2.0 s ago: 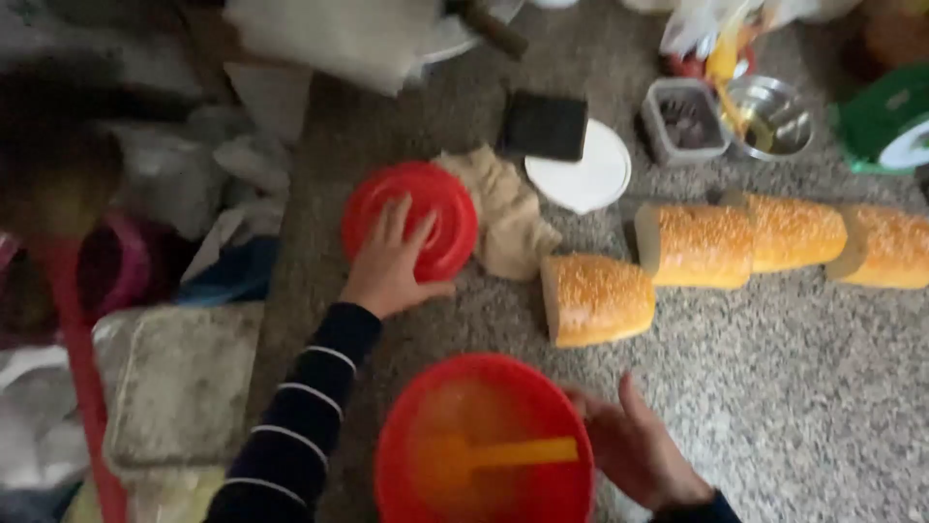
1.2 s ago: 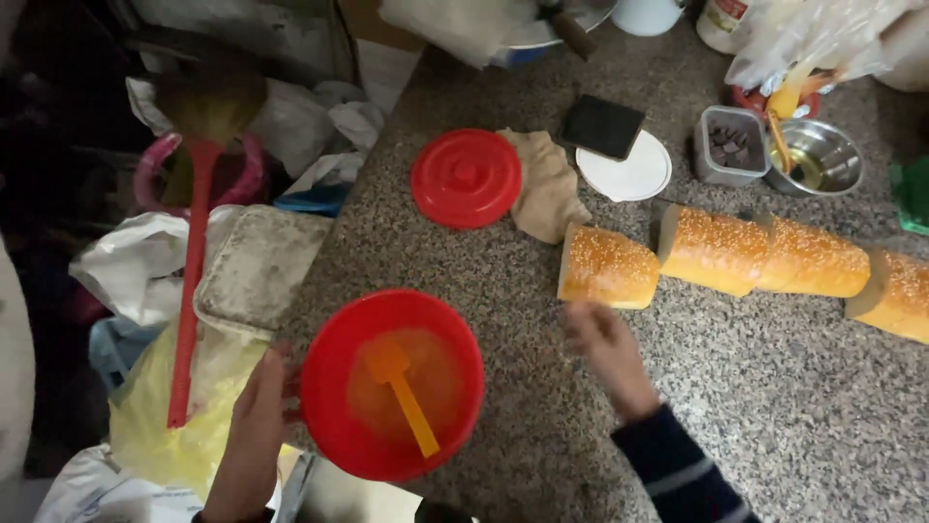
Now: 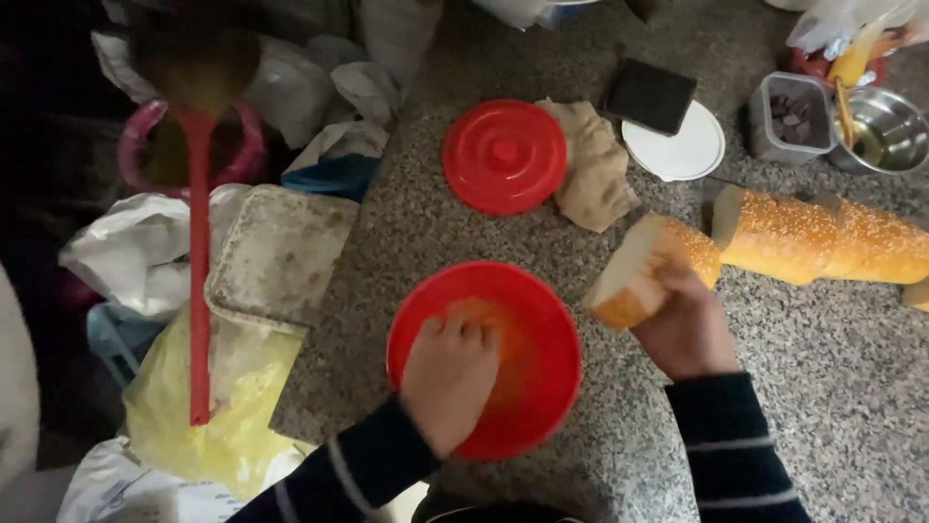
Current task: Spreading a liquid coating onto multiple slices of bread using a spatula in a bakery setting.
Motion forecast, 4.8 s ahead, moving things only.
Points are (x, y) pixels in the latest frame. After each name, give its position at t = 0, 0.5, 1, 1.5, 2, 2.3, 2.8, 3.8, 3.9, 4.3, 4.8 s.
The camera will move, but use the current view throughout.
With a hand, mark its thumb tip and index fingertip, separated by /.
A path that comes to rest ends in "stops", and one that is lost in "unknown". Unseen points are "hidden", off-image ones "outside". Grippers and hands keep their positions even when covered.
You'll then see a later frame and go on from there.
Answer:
yellow spatula: (464, 341) (459, 338) (467, 346) (476, 364) (543, 347) (517, 419) (564, 373) (461, 367) (468, 362) (469, 346) (479, 371)
sesame bread slice: (634, 273) (651, 373) (655, 389) (663, 385) (614, 384) (656, 371) (641, 407) (693, 389) (688, 390) (683, 387) (667, 380)
left hand: (486, 359)/(486, 332) (456, 343)/(464, 352) (509, 356)/(496, 387) (493, 359)/(479, 382) (556, 351)/(563, 345) (517, 456)/(549, 417) (598, 393)/(569, 387) (487, 367)/(465, 405) (499, 364)/(486, 409) (503, 355)/(498, 391) (490, 374)/(480, 379)
right hand: (657, 265)/(643, 240) (703, 330)/(640, 321) (693, 346)/(625, 343) (719, 345)/(650, 332) (686, 326)/(613, 330) (724, 328)/(646, 313) (712, 344)/(638, 323) (743, 347)/(665, 325) (733, 354)/(664, 330) (720, 352)/(657, 335) (725, 342)/(660, 323)

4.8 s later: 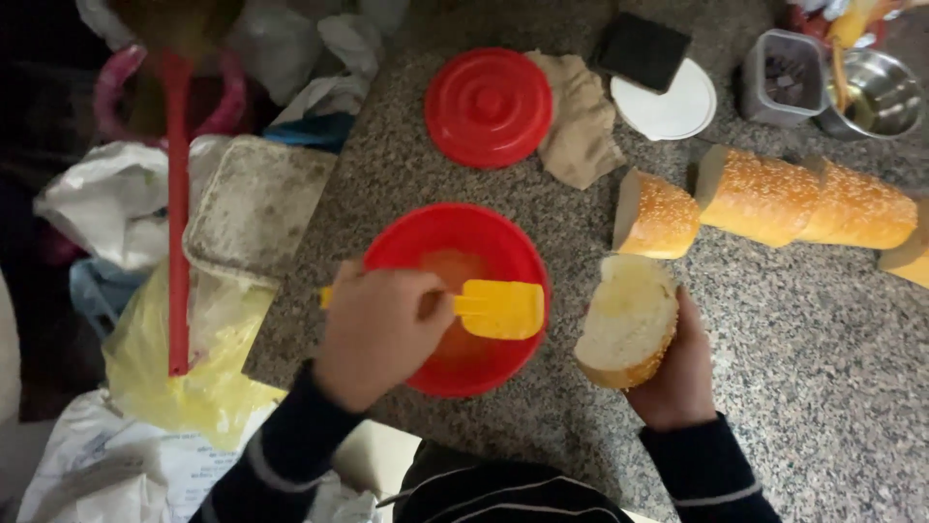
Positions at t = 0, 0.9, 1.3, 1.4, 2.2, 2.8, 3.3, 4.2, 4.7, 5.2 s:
yellow spatula: (440, 304) (552, 306) (560, 226) (565, 259) (529, 331) (449, 341) (389, 317) (436, 291) (441, 303) (476, 250)
sesame bread slice: (629, 321) (591, 336) (602, 361) (614, 359) (688, 304) (660, 283) (608, 337) (607, 346) (618, 338) (587, 310)
left hand: (448, 302)/(440, 310) (573, 312)/(539, 312) (612, 258)/(561, 258) (606, 267)/(560, 272) (555, 325)/(501, 353) (478, 335)/(452, 349) (417, 313)/(398, 328) (471, 301)/(462, 336) (459, 296)/(436, 320) (479, 228)/(489, 237)
right hand: (683, 276)/(624, 263) (625, 258)/(551, 273) (664, 271)/(592, 272) (672, 268)/(599, 268) (772, 253)/(654, 223) (719, 259)/(700, 239) (584, 371)/(653, 311) (647, 301)/(601, 294) (651, 298)/(598, 285) (681, 253)/(618, 240)

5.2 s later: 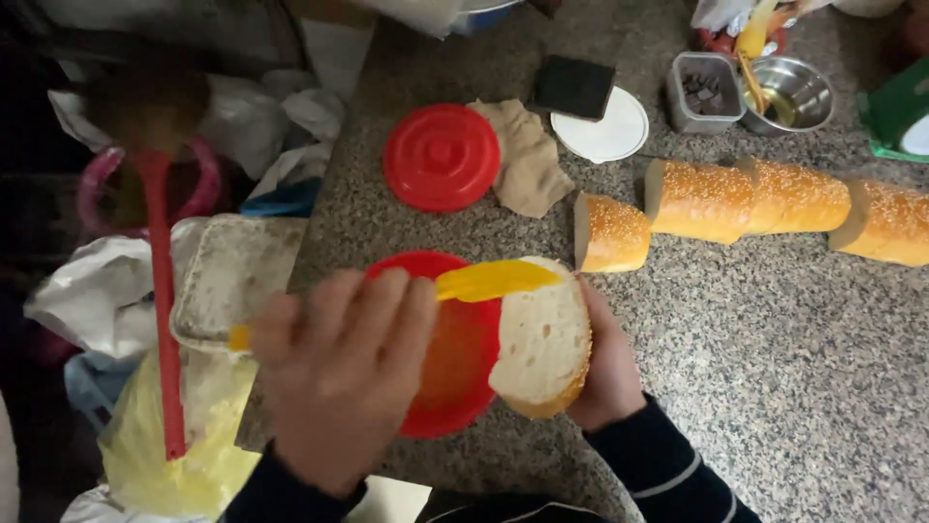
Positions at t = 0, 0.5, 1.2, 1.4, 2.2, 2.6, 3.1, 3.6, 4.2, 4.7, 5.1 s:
yellow spatula: (406, 302) (429, 338) (418, 342) (437, 329) (410, 337) (414, 351) (412, 326) (421, 365) (488, 291) (481, 372) (450, 336)
sesame bread slice: (543, 337) (563, 351) (590, 355) (575, 367) (578, 359) (585, 357) (573, 322) (592, 317) (559, 381) (590, 359) (623, 352)
left hand: (408, 282)/(415, 290) (443, 339)/(429, 334) (448, 332)/(414, 376) (469, 322)/(437, 346) (437, 348)/(438, 380) (437, 351)/(423, 374) (431, 336)/(418, 321) (446, 362)/(432, 361) (522, 300)/(503, 287) (513, 372)/(484, 370) (482, 331)/(447, 359)
right hand: (614, 272)/(564, 267) (630, 277)/(569, 268) (637, 287)/(563, 271) (626, 295)/(550, 280) (601, 319)/(563, 305) (604, 318)/(559, 310) (619, 287)/(562, 273) (614, 286)/(561, 287) (571, 346)/(550, 307) (632, 300)/(576, 291) (669, 295)/(591, 290)

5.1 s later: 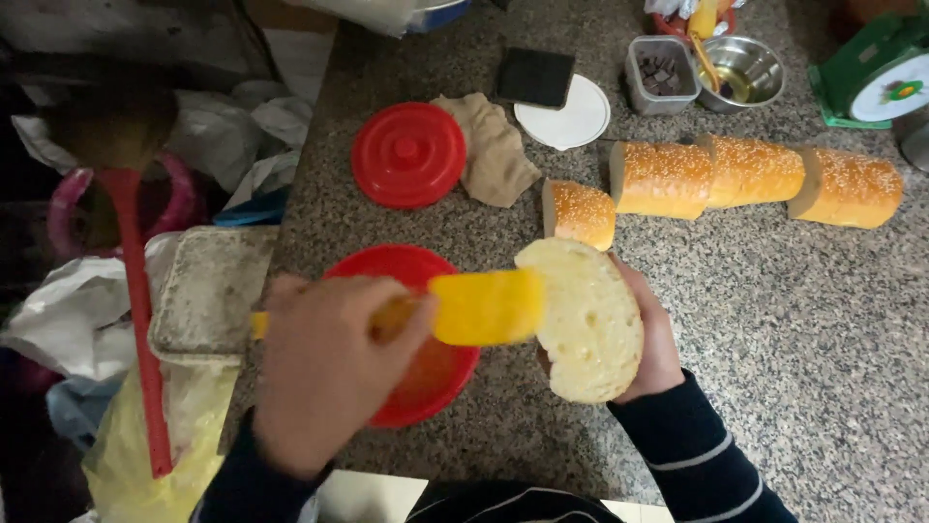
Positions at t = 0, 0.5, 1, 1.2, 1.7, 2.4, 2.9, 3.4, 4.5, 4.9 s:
yellow spatula: (409, 312) (378, 357) (384, 344) (357, 340) (311, 335) (380, 325) (374, 328) (364, 321) (375, 307) (346, 304)
sesame bread slice: (584, 320) (681, 288) (643, 284) stops
sesame bread slice: (565, 211) (565, 211) (565, 211) (565, 211) (542, 207) (535, 235) (549, 324) (553, 310) (525, 341) (540, 334)
left hand: (439, 305)/(409, 335) (403, 350)/(380, 367) (405, 338)/(385, 345) (377, 334)/(361, 343) (329, 325)/(317, 341) (393, 334)/(395, 348) (410, 337)/(406, 358) (365, 318)/(366, 321) (400, 305)/(382, 309) (375, 291)/(360, 324)
right hand: (621, 260)/(552, 263) (718, 249)/(681, 242) (661, 244)/(672, 244) (680, 220)/(700, 216) (530, 224)/(555, 214) (524, 213)/(551, 183) (561, 270)/(527, 283) (580, 253)/(544, 258) (547, 264)/(498, 276) (561, 259)/(510, 271)

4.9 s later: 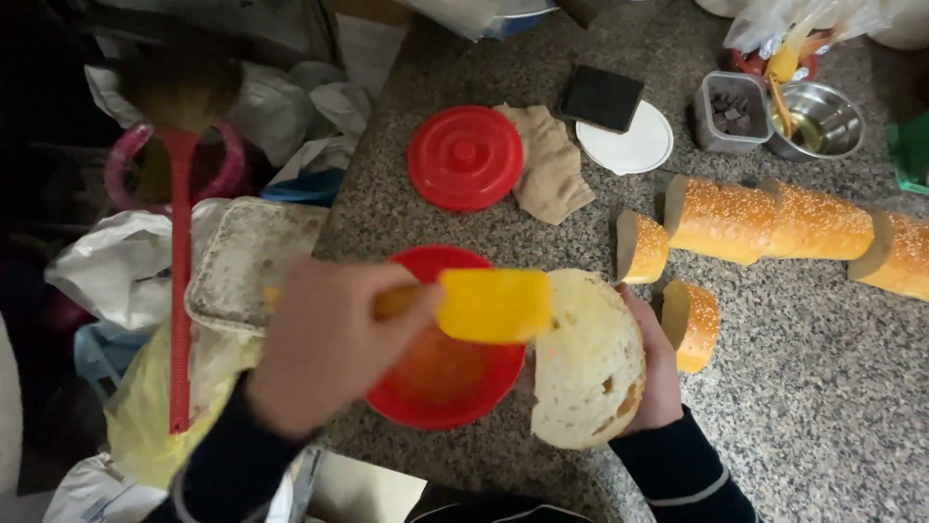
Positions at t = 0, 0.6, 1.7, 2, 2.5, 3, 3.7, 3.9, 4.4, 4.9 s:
yellow spatula: (418, 302) (393, 262) (431, 335) (422, 329) (458, 352) (475, 244) (507, 297) (420, 350) (383, 351) (414, 327)
sesame bread slice: (588, 359) (579, 358) (606, 337) (599, 329) (594, 293) (549, 368) (575, 377) (610, 345) (590, 349) (581, 335)
left hand: (451, 294)/(426, 323) (427, 248)/(394, 279) (445, 335)/(435, 363) (425, 323)/(420, 329) (470, 379)/(478, 339) (522, 252)/(467, 241) (537, 305)/(495, 304) (450, 347)/(409, 376) (408, 345)/(380, 364) (430, 329)/(422, 347)
right hand: (628, 289)/(569, 290) (626, 292)/(564, 293) (647, 308)/(602, 298) (647, 293)/(603, 281) (636, 262)/(581, 252) (557, 339)/(540, 298) (594, 303)/(564, 292) (637, 284)/(579, 291) (581, 389)/(633, 331) (556, 358)/(612, 295)

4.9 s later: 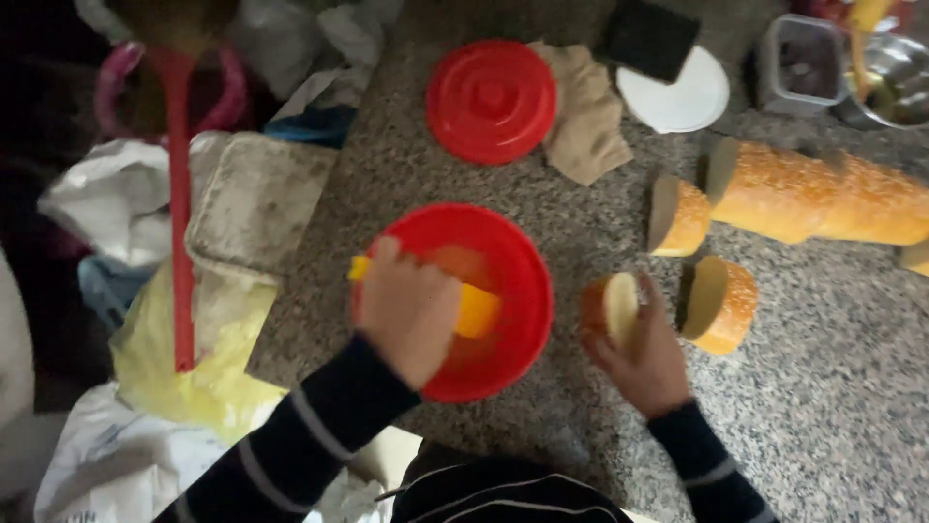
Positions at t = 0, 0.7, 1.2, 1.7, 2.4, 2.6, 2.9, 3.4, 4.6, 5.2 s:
yellow spatula: (431, 295) (438, 291) (436, 295) (513, 292) (499, 286) (461, 246) (464, 290) (435, 295) (454, 288) (487, 325)
sesame bread slice: (610, 312) (611, 349) (623, 322) (595, 317) (609, 335) (622, 323) (627, 315) (638, 321) (613, 300) (612, 313)
left hand: (449, 298)/(439, 316) (476, 301)/(462, 333) (448, 291)/(435, 296) (527, 312)/(530, 273) (522, 283)/(479, 298) (490, 242)/(448, 277) (497, 289)/(467, 301) (457, 293)/(454, 316) (467, 297)/(455, 281) (520, 337)/(480, 322)
right hand: (579, 335)/(646, 271) (660, 301)/(594, 297) (679, 275)/(613, 259) (652, 255)/(568, 253) (676, 266)/(607, 234) (693, 268)/(629, 237) (697, 264)/(635, 236) (708, 274)/(646, 263) (682, 266)/(610, 244) (657, 254)/(584, 259)

